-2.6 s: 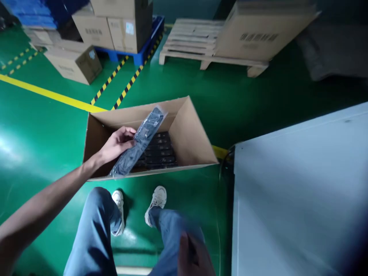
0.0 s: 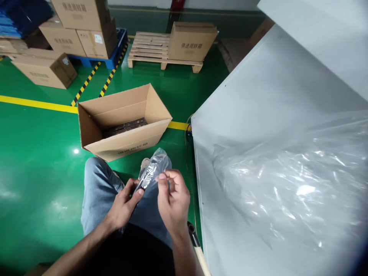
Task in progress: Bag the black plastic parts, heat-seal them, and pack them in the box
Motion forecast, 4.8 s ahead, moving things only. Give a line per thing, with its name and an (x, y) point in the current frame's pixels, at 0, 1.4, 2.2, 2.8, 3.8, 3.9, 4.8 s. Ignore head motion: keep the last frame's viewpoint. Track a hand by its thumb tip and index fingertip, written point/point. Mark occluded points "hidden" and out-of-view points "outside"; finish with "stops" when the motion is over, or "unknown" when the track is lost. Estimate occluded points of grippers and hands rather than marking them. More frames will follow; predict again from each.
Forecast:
long black plastic part: (142, 189) (139, 180) (141, 188) (145, 191) (142, 184) (139, 188) (112, 167)
clear plastic bag: (147, 184) (144, 179) (146, 190) (151, 192) (158, 181) (154, 185) (126, 160)
left hand: (143, 188)/(143, 188) (137, 178)/(140, 183) (139, 185)/(139, 193) (142, 192)/(139, 194) (143, 190)/(146, 187) (139, 187)/(144, 190) (109, 157)/(121, 165)
right hand: (162, 173)/(160, 175) (161, 189)/(150, 176) (157, 172)/(166, 160) (171, 160)/(170, 157) (195, 162)/(194, 167) (193, 160)/(192, 165) (145, 187)/(146, 192)

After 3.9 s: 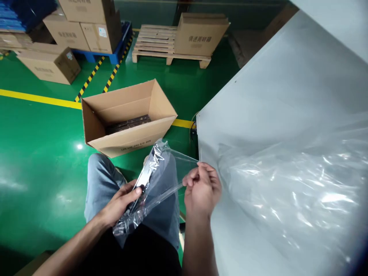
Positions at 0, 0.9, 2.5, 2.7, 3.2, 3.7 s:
long black plastic part: (143, 186) (115, 164) (132, 171) (130, 174) (120, 174) (121, 191)
clear plastic bag: (158, 184) (129, 157) (134, 179) (135, 187) (129, 177) (135, 193)
left hand: (142, 186)/(147, 188) (113, 154)/(124, 162) (118, 187)/(127, 167) (113, 184)/(128, 166) (107, 188)/(121, 172) (104, 189)/(126, 181)
right hand: (199, 160)/(199, 165) (149, 186)/(150, 190) (145, 160)/(143, 166) (146, 160)/(147, 167) (148, 162)/(154, 149) (159, 158)/(159, 168)

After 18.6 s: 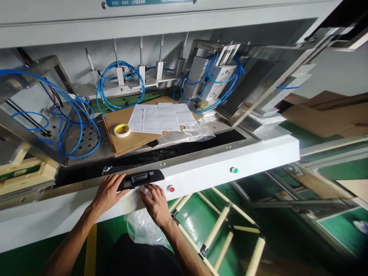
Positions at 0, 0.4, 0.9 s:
left hand: (127, 187)/(126, 175) (125, 191)/(122, 176) (109, 195)/(109, 199)

